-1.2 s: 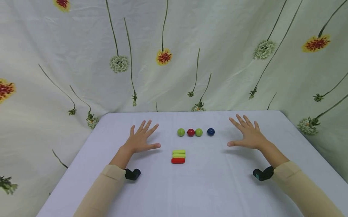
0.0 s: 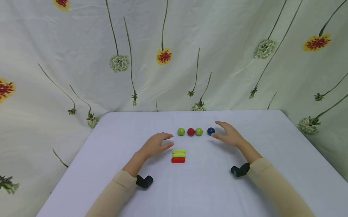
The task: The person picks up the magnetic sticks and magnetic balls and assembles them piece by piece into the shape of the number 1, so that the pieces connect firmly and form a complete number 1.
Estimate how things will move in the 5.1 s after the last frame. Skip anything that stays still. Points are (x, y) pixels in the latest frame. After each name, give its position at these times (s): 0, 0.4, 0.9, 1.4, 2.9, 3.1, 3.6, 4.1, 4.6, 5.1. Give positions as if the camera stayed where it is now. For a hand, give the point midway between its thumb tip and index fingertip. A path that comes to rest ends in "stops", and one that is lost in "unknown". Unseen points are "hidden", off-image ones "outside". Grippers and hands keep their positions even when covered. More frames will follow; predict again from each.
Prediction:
yellow-green magnetic stick: (179, 151) (179, 151) (181, 151) (182, 150) (197, 143) (198, 145) (206, 145) (211, 145) (214, 145) (216, 144)
left hand: (166, 141) (172, 147) (175, 149) (176, 150) (192, 143) (194, 143) (199, 142) (205, 141) (206, 141) (208, 139)

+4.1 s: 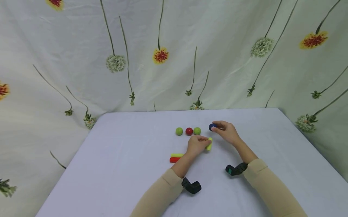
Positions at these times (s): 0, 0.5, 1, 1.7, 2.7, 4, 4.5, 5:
blue magnetic ball: (212, 127) (211, 129) (212, 130) hidden (212, 131) (212, 134) stops
left hand: (203, 140) (204, 140) (206, 139) (205, 138) (200, 138) (178, 137) (181, 136) (186, 131)

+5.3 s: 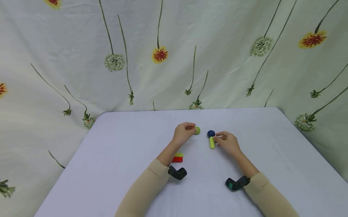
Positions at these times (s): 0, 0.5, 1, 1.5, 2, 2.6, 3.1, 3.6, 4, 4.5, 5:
green magnetic ball: (197, 130) (197, 130) (197, 130) (197, 130) (199, 131) (199, 137) (200, 144) (204, 147) (207, 147) (208, 147) (210, 149)
left hand: (189, 128) (192, 127) (192, 128) (192, 128) (194, 130) (194, 136) (195, 143) (198, 147) (201, 147) stops

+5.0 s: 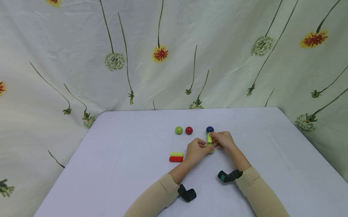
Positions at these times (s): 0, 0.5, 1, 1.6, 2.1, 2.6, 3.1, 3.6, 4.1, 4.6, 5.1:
green magnetic ball: (210, 149) (224, 160) (228, 166) (223, 161) (212, 151) (209, 148) (209, 146) (210, 146) (210, 147) stops
left hand: (202, 145) (208, 152) (220, 162) (218, 161) (207, 151) (203, 148) (203, 146) (203, 146) (203, 147) (203, 146) (191, 139)
right hand: (203, 137) (204, 137) (204, 136) (204, 136) (204, 137) (204, 136) (204, 136) (204, 136) (204, 137) (207, 140) (206, 145)

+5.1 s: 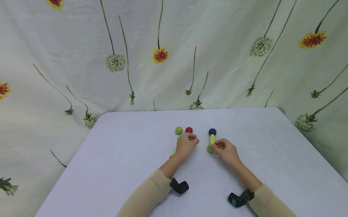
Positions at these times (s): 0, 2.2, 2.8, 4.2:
yellow-green magnetic stick: (173, 154) (178, 152) (178, 147) (205, 156)
left hand: (190, 139) (173, 152) (173, 145) (198, 152)

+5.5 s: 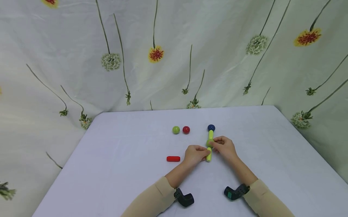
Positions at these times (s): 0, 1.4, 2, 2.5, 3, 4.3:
left hand: (202, 151) (202, 150) (202, 150) (203, 150) (201, 152) (181, 125)
right hand: (205, 141) (204, 141) (206, 143) (206, 148) (205, 150) (206, 145)

